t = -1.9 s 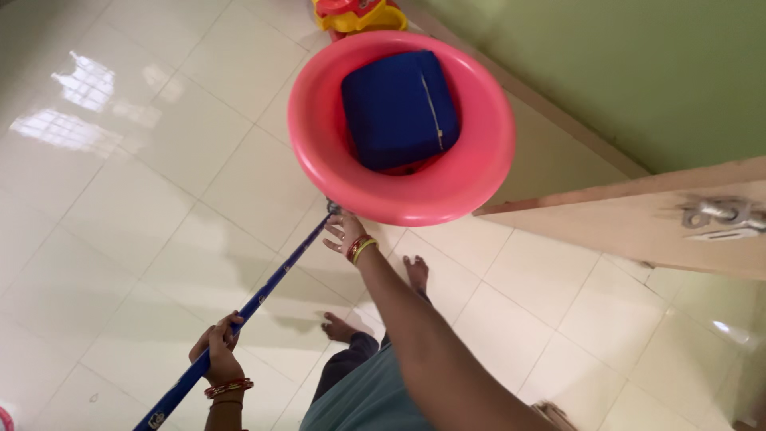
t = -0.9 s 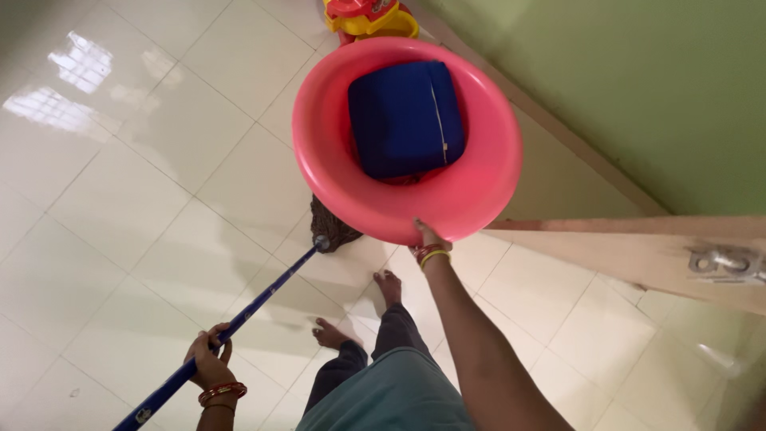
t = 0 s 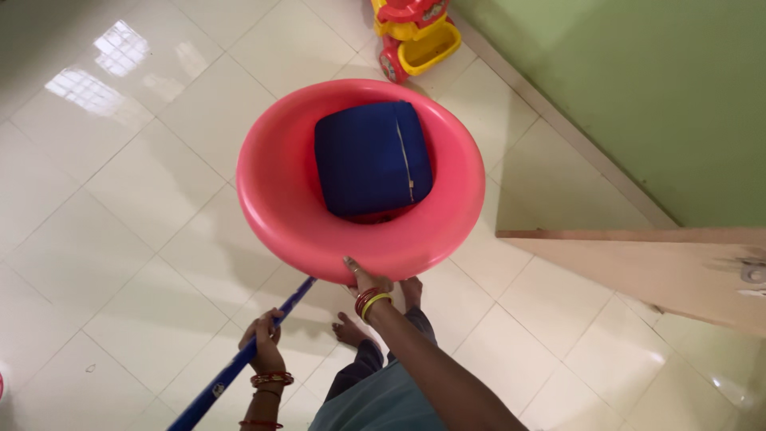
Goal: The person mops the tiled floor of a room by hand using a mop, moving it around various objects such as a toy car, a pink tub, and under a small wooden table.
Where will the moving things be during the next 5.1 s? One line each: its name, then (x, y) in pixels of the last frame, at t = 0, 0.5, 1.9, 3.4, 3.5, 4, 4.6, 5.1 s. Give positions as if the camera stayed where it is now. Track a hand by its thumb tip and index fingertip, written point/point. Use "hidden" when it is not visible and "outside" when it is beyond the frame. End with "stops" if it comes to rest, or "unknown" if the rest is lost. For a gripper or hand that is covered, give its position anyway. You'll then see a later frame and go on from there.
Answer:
blue-handled string mop: (285, 309) (285, 295) (262, 274) (331, 255) (347, 234) (437, 141) (487, 113) (497, 123)
pink tub chair with blue cushion: (360, 181) (325, 131) (288, 28) stops
left hand: (261, 315)/(275, 322) (254, 311)/(270, 310) (241, 269)/(243, 269) (189, 403)/(216, 413) (225, 350)/(251, 368) (395, 173)/(407, 196) (527, 124)/(515, 135) (528, 168)/(512, 210)
right hand: (350, 256)/(368, 271) (314, 202)/(329, 225) (279, 239)/(257, 235) (320, 252)/(325, 249) (340, 233)/(341, 228) (423, 152)/(430, 140) (459, 115)/(453, 117) (451, 128)/(448, 136)

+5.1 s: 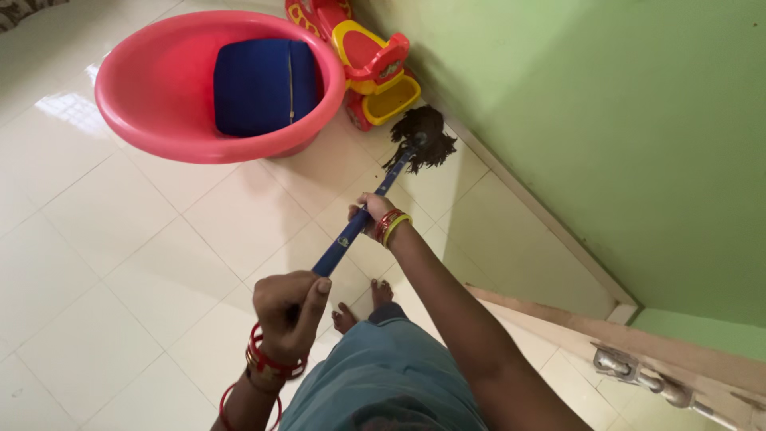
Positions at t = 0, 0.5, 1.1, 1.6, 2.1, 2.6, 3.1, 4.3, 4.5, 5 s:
blue-handled string mop: (372, 205) (392, 180) (393, 128) (372, 153) (301, 171) (243, 173) (281, 153) (362, 81) (376, 70) (451, 63)
left hand: (317, 274)/(306, 309) (440, 270)/(406, 287) (427, 158)/(409, 178) (356, 203)/(363, 237) (217, 232)/(229, 274) (4, 237)/(48, 255) (24, 196)/(69, 220) outside outside outside
right hand: (363, 194)/(361, 201) (367, 182)/(378, 184) (371, 144)/(374, 142) (350, 168)/(352, 173) (274, 193)/(279, 208) (203, 176)/(215, 194) (256, 150)/(263, 172) (350, 65)/(344, 87) (363, 51)/(354, 68) (429, 68)/(419, 77)

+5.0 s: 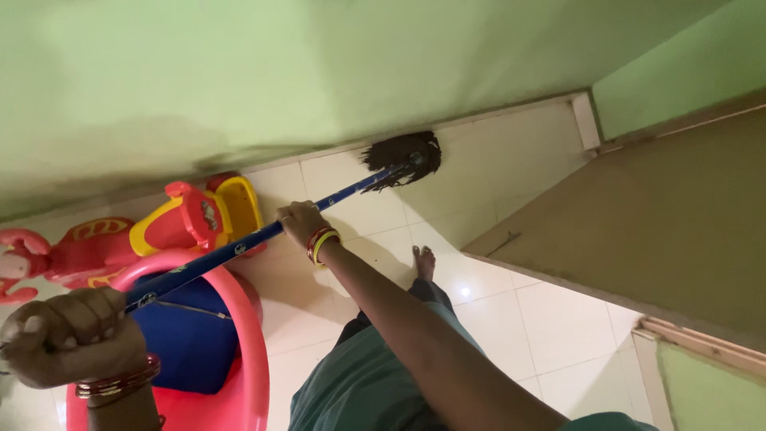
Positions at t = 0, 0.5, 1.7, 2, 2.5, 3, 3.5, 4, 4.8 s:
blue-handled string mop: (299, 217) (334, 188) (482, 162) (459, 188) (486, 184) (525, 169) (507, 194) (432, 268) (319, 418)
left hand: (24, 328)/(62, 344) (72, 263)/(111, 278) (395, 153)/(387, 178) (344, 180)/(331, 203) (420, 183)/(406, 209) (489, 165)/(486, 157) (465, 208)/(464, 233) (352, 379)/(360, 406) outside
right hand: (281, 217)/(284, 227) (310, 189)/(314, 205) (457, 166)/(460, 172) (430, 188)/(429, 196) (463, 183)/(467, 185) (509, 173)/(507, 177) (488, 194)/(490, 197) (417, 260)/(431, 255) (307, 392)/(324, 356)

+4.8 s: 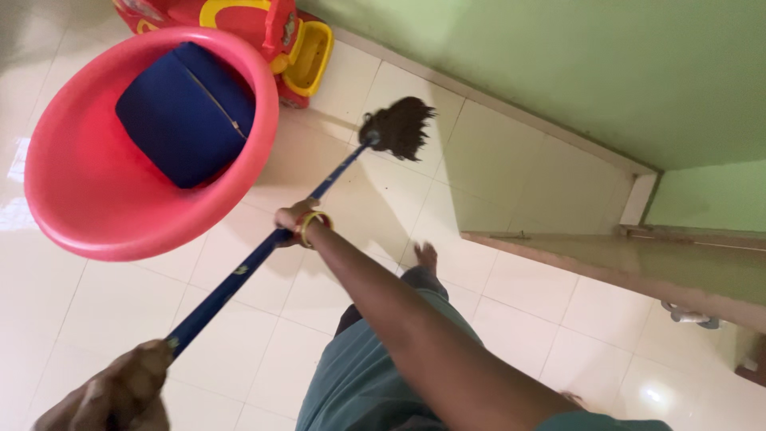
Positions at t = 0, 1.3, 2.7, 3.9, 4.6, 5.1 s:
blue-handled string mop: (297, 215) (425, 298) (344, 373) outside (365, 372) (394, 352)
left hand: (119, 366)/(140, 409) outside outside outside outside outside
right hand: (282, 215)/(313, 203) (398, 265)/(401, 270) (332, 316)/(338, 315) outside (358, 335)/(361, 332) (384, 294)/(387, 298)

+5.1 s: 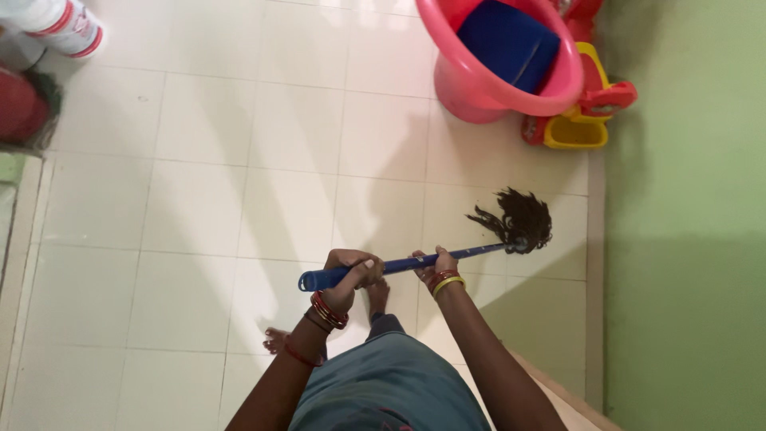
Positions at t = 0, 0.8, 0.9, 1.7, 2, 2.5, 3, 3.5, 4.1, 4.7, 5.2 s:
blue-handled string mop: (427, 260) (264, 262) (238, 263) (7, 265) outside outside outside outside (185, 321) (353, 310) (404, 334)
left hand: (368, 262)/(368, 282) (156, 339)/(157, 344) (126, 349)/(126, 355) outside outside outside outside outside outside (238, 385)/(219, 404) (320, 377)/(330, 373)
right hand: (438, 246)/(431, 251) (290, 238)/(295, 240) (268, 239)/(274, 240) (67, 263)/(93, 251) outside/(43, 251) outside (14, 361)/(23, 360) (23, 354)/(49, 359) (197, 290)/(206, 307) (351, 280)/(351, 290) (405, 304)/(402, 313)

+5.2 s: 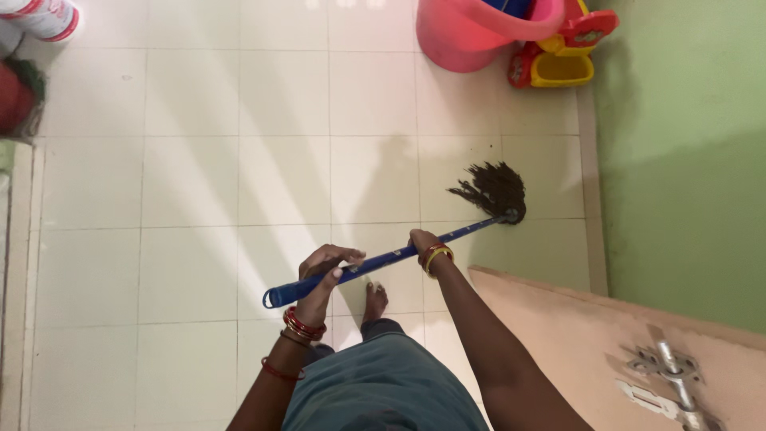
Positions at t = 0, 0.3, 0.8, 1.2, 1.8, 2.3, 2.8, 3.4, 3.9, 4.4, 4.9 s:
blue-handled string mop: (415, 249) (372, 259) (287, 310) (202, 360) (31, 404) outside outside outside outside outside outside
left hand: (341, 267)/(349, 268) (276, 271)/(285, 297) (124, 385)/(133, 427) outside outside outside outside outside outside outside outside
right hand: (413, 237)/(411, 246) (375, 245)/(376, 252) (313, 273)/(334, 277) (249, 308)/(252, 306) (108, 359)/(107, 361) (24, 361)/(21, 359) (22, 335)/(21, 334) (2, 397)/(0, 397) outside outside outside

